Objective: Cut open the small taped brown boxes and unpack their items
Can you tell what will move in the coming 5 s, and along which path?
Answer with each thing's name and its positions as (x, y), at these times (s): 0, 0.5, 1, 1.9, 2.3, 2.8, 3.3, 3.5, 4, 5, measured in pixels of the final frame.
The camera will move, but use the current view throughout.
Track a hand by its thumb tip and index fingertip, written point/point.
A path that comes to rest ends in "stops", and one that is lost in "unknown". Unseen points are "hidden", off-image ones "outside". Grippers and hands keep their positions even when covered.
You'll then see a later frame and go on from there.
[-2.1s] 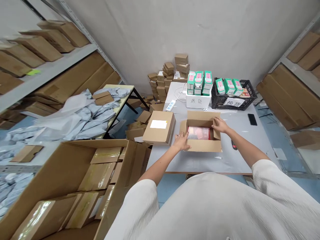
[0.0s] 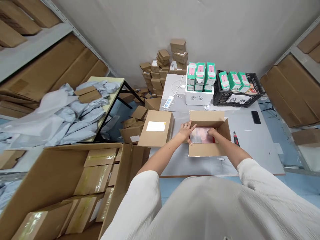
open small brown cardboard box: (208, 134) (208, 135) (209, 135) (208, 136) (208, 136) (209, 142) stops
red paperback book: (203, 135) hidden hidden (207, 126) (213, 123) (221, 120) (208, 126) (205, 126) (212, 128) (217, 126)
left hand: (192, 146)/(196, 124) (192, 146)/(196, 125) (191, 147)/(195, 125) (191, 145)/(193, 123) (191, 144)/(193, 122) (200, 127)/(195, 115) (200, 125)/(197, 125) (197, 126)/(195, 125) (203, 126)/(200, 127) (210, 121)/(210, 119)

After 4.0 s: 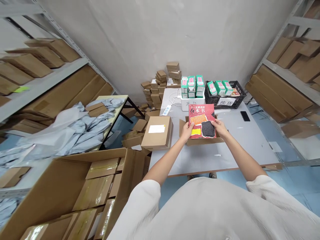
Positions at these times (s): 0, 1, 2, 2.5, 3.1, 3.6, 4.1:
red paperback book: (202, 121) (205, 120) (204, 114) (199, 119) (197, 118) (208, 116) (224, 109)
left hand: (195, 121)/(193, 123) (199, 114)/(200, 115) (207, 116)/(203, 113) (194, 115)/(194, 116) (189, 115)/(188, 116) (202, 128)/(199, 125) (219, 121)/(216, 118)
right hand: (210, 121)/(210, 121) (212, 119)/(210, 114) (208, 118)/(207, 114) (206, 123)/(203, 117) (208, 123)/(206, 124) (217, 122)/(215, 122) (234, 117)/(232, 116)

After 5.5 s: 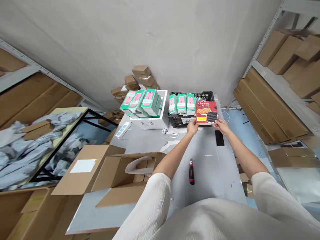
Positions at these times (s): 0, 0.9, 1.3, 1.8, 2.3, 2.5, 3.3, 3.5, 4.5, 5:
open small brown cardboard box: (129, 177) (129, 177) (129, 177) (129, 177) (129, 177) (137, 180) (144, 172) (143, 168) outside hidden
white foam wrapping sheet: (138, 166) (138, 166) (138, 166) (138, 166) (138, 166) (145, 168) (155, 165) (153, 161) (45, 157) hidden
left hand: (200, 123)/(199, 120) (201, 129)/(203, 122) (200, 130)/(202, 122) (189, 141)/(192, 130) (157, 159)/(159, 146) (134, 169)/(136, 156) (119, 177)/(128, 171) (118, 175)/(125, 166) outside outside/(13, 170)
right hand: (212, 120)/(214, 120) (210, 124)/(209, 118) (210, 127)/(207, 122) (201, 137)/(198, 132) (176, 155)/(174, 150) (169, 161)/(171, 153) (166, 172)/(172, 162) (167, 167)/(172, 155) (57, 158)/(63, 140) (79, 148)/(92, 143)

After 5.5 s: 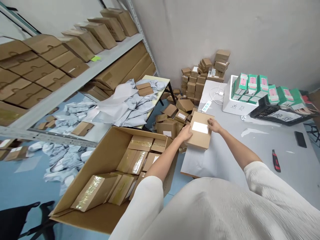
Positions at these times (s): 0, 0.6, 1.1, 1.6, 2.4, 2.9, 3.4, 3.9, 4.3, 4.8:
taped brown box with white label: (199, 131) (214, 134) (236, 141) (244, 144) (245, 143) (244, 142) (250, 138) (246, 138) (247, 139) (247, 141)
left hand: (192, 133)/(192, 125) (204, 139)/(206, 130) (228, 148)/(228, 137) (238, 159)/(237, 142) (229, 140)/(228, 134) (232, 138)/(230, 129) (235, 131)/(231, 124) (231, 134)/(226, 130) (234, 134)/(230, 126) (234, 136)/(229, 125)

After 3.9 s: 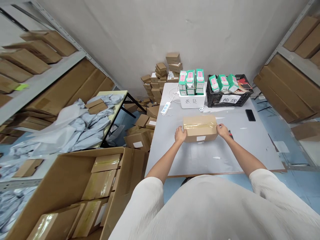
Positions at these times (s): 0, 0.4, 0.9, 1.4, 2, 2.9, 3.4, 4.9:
right hand: (217, 125)/(218, 125) (214, 123)/(216, 119) (214, 124)/(218, 118) (218, 121)/(218, 121) (215, 128)/(216, 127) (216, 128)/(216, 123) (216, 126)/(218, 123) (218, 129)/(216, 127)

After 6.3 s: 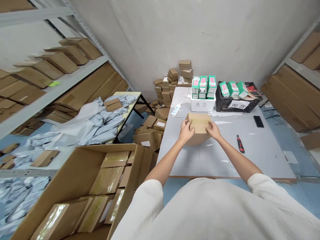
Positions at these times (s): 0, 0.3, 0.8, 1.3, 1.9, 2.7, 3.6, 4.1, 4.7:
taped brown box with white label: (198, 128) (210, 130) (213, 129) (200, 128) (202, 132) (211, 132) (196, 128) (198, 130) (211, 129)
left hand: (193, 128)/(192, 120) (203, 130)/(202, 122) (212, 129)/(216, 124) (197, 127)/(198, 120) (188, 133)/(190, 126) (211, 138)/(211, 132) (196, 126)/(197, 122) (192, 128)/(192, 123) (208, 128)/(207, 125)
right hand: (206, 127)/(208, 121) (218, 127)/(219, 122) (223, 125)/(222, 120) (211, 129)/(208, 126) (215, 134)/(215, 129) (227, 133)/(228, 128) (207, 127)/(206, 122) (209, 129)/(209, 122) (224, 125)/(221, 119)

